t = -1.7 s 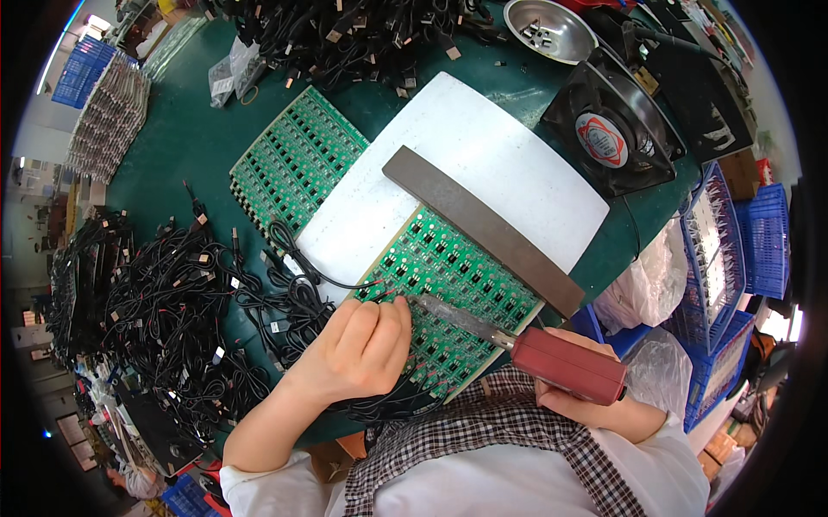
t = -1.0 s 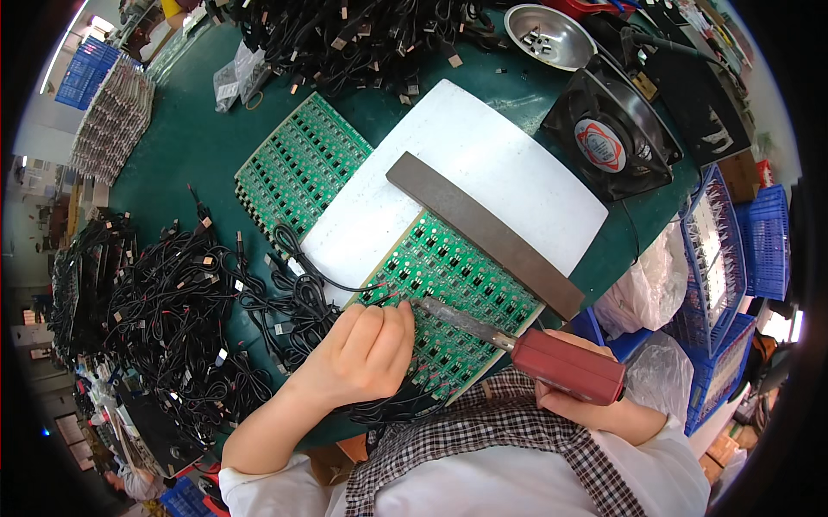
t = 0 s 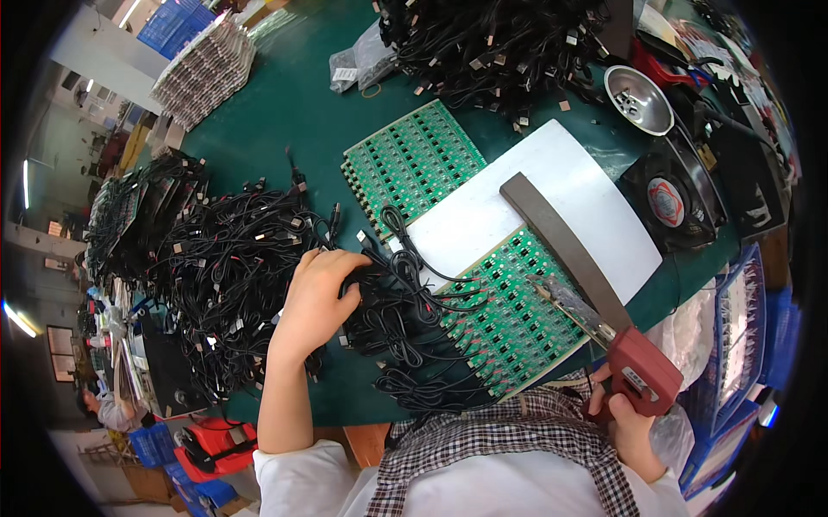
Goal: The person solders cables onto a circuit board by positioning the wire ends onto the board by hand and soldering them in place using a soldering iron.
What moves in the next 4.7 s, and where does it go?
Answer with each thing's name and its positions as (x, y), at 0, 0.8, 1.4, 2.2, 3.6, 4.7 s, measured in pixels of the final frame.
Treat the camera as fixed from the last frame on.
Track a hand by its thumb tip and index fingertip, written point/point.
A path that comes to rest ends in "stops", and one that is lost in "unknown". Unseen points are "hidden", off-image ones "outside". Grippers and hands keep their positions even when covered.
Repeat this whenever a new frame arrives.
red soldering gun: (633, 358) (636, 359) (634, 359) (607, 378) (612, 378) (617, 377)
black USB cable: (347, 274) (295, 264) (379, 295) (386, 321) (383, 315) (390, 323)
left hand: (350, 287)/(361, 266) (269, 244)/(272, 235) (419, 327)/(430, 312) (466, 329)/(486, 307) (467, 326)/(485, 305) (474, 334)/(495, 313)
right hand: (614, 399)/(617, 350) (613, 399)/(620, 348) (612, 397)/(621, 345) (581, 416)/(591, 356) (583, 419)/(600, 353) (589, 416)/(605, 354)

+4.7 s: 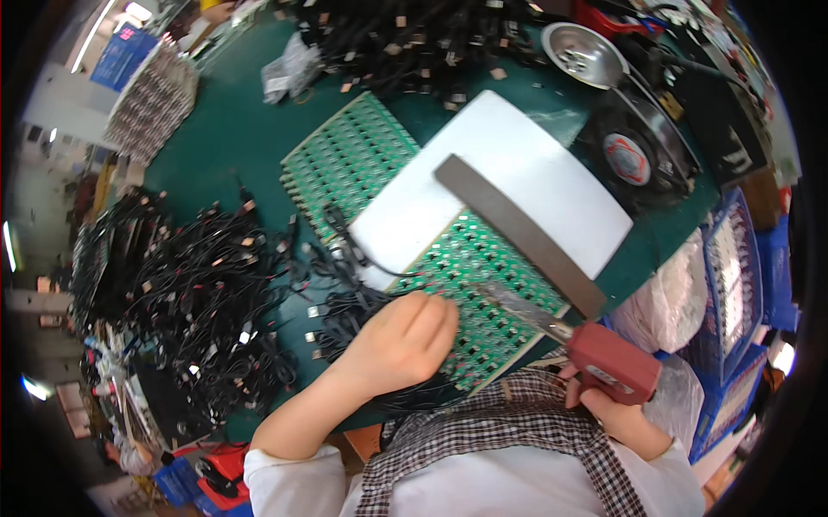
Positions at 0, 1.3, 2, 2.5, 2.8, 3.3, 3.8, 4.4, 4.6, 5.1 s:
red soldering gun: (599, 354) (732, 352) (768, 299) (752, 336) (675, 358) (595, 369) (583, 368) (591, 364) (589, 364) (578, 364)
black USB cable: hidden hidden (291, 281) (335, 290) (363, 274) (386, 264) stops
left hand: (435, 328)/(451, 303) (422, 327)/(435, 304) (305, 291)/(296, 271) (343, 294)/(345, 275) (430, 332)/(449, 309) stops
right hand: (572, 399)/(583, 330) (696, 342)/(704, 304) (746, 320)/(759, 291) (721, 372)/(742, 314) (655, 384)/(674, 325) (567, 412)/(584, 341) (559, 415)/(572, 342) (566, 414)/(581, 337) (566, 409)/(578, 335) (558, 409)/(575, 336)

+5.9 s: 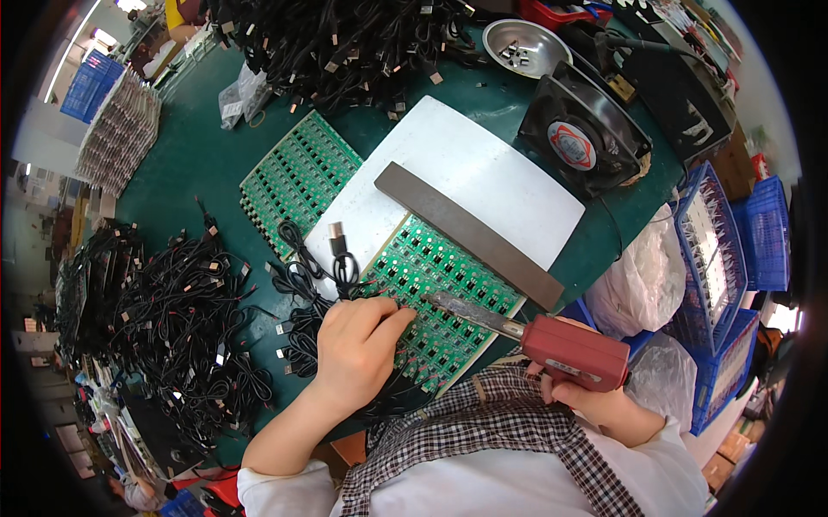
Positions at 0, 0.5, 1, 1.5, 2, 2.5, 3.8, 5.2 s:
red soldering gun: (560, 348) (558, 357) (567, 347) (581, 334) (584, 331) (580, 333) (563, 359) (565, 366)
black USB cable: (345, 271) (360, 278) (355, 275) (305, 316) (322, 327) (322, 327) hidden hidden
black USB cable: hidden hidden hidden hidden (225, 281) (153, 310) hidden (345, 366)
left hand: (393, 333)/(408, 313) (400, 334)/(412, 318) (397, 338)/(409, 318) (393, 341)/(355, 319) (244, 295)/(238, 286) (123, 312)/(119, 308) unknown
right hand: (541, 398)/(543, 321) (541, 406)/(543, 333) (550, 396)/(555, 320) (565, 380)/(570, 311) (567, 378)/(573, 310) (561, 383)/(569, 307) (547, 407)/(549, 333) (549, 413)/(553, 340)

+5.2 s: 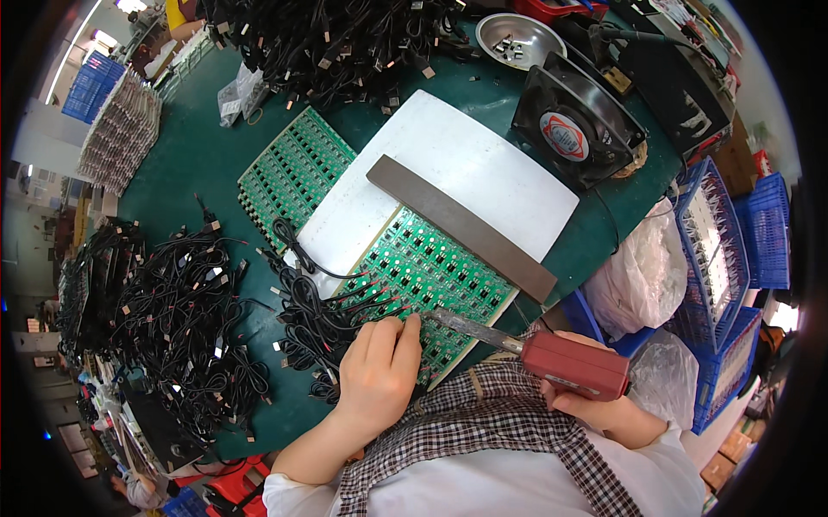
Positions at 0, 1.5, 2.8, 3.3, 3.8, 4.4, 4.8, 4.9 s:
red soldering gun: (560, 361) (580, 337) (583, 351) (565, 359) (560, 361) (575, 355) stops
black USB cable: hidden (230, 283) (316, 327) stops
left hand: (409, 340)/(414, 319) (253, 309)/(251, 304) (398, 355)/(410, 329) (396, 348)/(416, 324) (397, 347)/(416, 324) (397, 351)/(418, 320) (407, 331)/(416, 317) (408, 329)/(414, 315)
right hand: (544, 408)/(548, 333) (571, 382)/(563, 326) (567, 400)/(567, 318) (550, 407)/(551, 333) (544, 408)/(549, 336) (557, 404)/(559, 326) stops

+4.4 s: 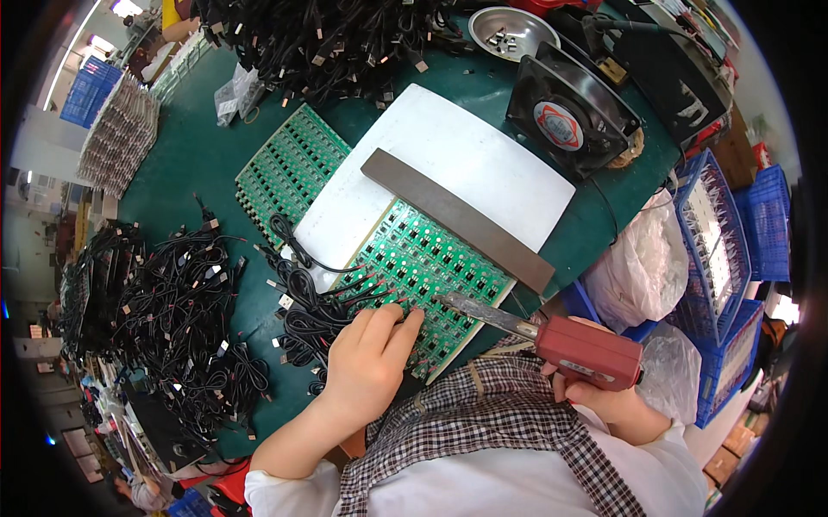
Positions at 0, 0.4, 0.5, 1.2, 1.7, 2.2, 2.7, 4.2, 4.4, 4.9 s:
red soldering gun: (574, 346) (574, 348) (576, 347) (567, 358) (597, 336) (589, 329) (593, 327) (571, 360) (580, 354) (587, 350)
black USB cable: (314, 319) (311, 320) (311, 320) (319, 328) (333, 329) (329, 335) (329, 335) hidden hidden hidden
black USB cable: hidden hidden hidden hidden hidden (227, 251) (262, 272) (356, 306) stops
left hand: (395, 345)/(415, 314) (404, 325)/(413, 310) (405, 323)/(411, 309) (405, 343)/(419, 318) (417, 345)/(428, 319) (229, 244)/(231, 234) (235, 242)/(237, 226) (410, 357)/(424, 325) (410, 357)/(424, 326) (408, 355)/(422, 318)
right hand: (557, 397)/(558, 318) (556, 397)/(559, 319) (558, 395)/(564, 316) (551, 404)/(555, 330) (577, 385)/(574, 322) (582, 372)/(577, 314) (580, 375)/(582, 307) (550, 406)/(554, 332) (561, 404)/(562, 328) (573, 403)/(572, 320)

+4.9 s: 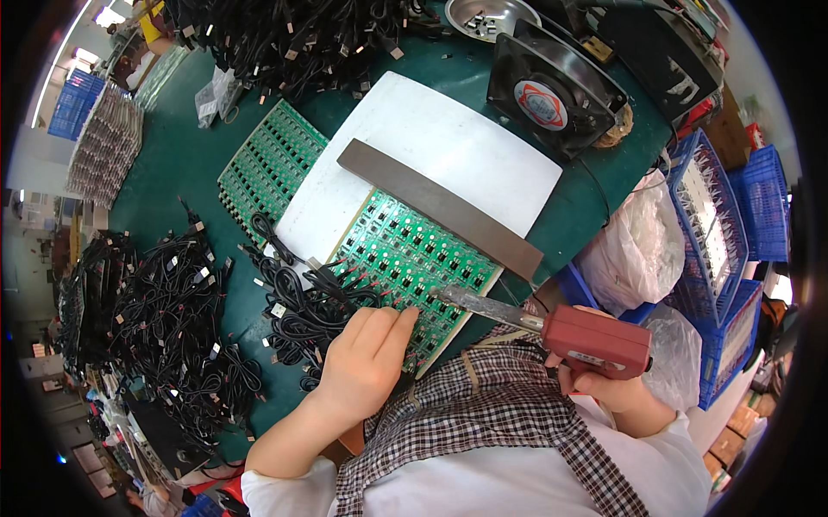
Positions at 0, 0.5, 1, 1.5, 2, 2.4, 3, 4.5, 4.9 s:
red soldering gun: (582, 337) (576, 350) (585, 340) (607, 313) (600, 313) (603, 312) (591, 327) (587, 340) (594, 338)
black USB cable: hidden hidden hidden hidden (203, 284) (170, 294) (334, 357) (339, 356) (332, 355)
left hand: (397, 349)/(409, 311) (402, 352)/(420, 320) (402, 350)/(418, 321) (235, 291)/(240, 276) (214, 282)/(209, 277) (136, 281)/(130, 268) (412, 346)/(415, 326) (419, 338)/(422, 326) (424, 331)/(426, 324)
right hand: (570, 393)/(566, 306) (563, 401)/(561, 324) (570, 393)/(566, 314) (600, 362)/(591, 302) (594, 363)/(582, 306) (596, 360)/(584, 303) (580, 377)/(577, 294) (580, 392)/(576, 308) (591, 394)/(577, 309)

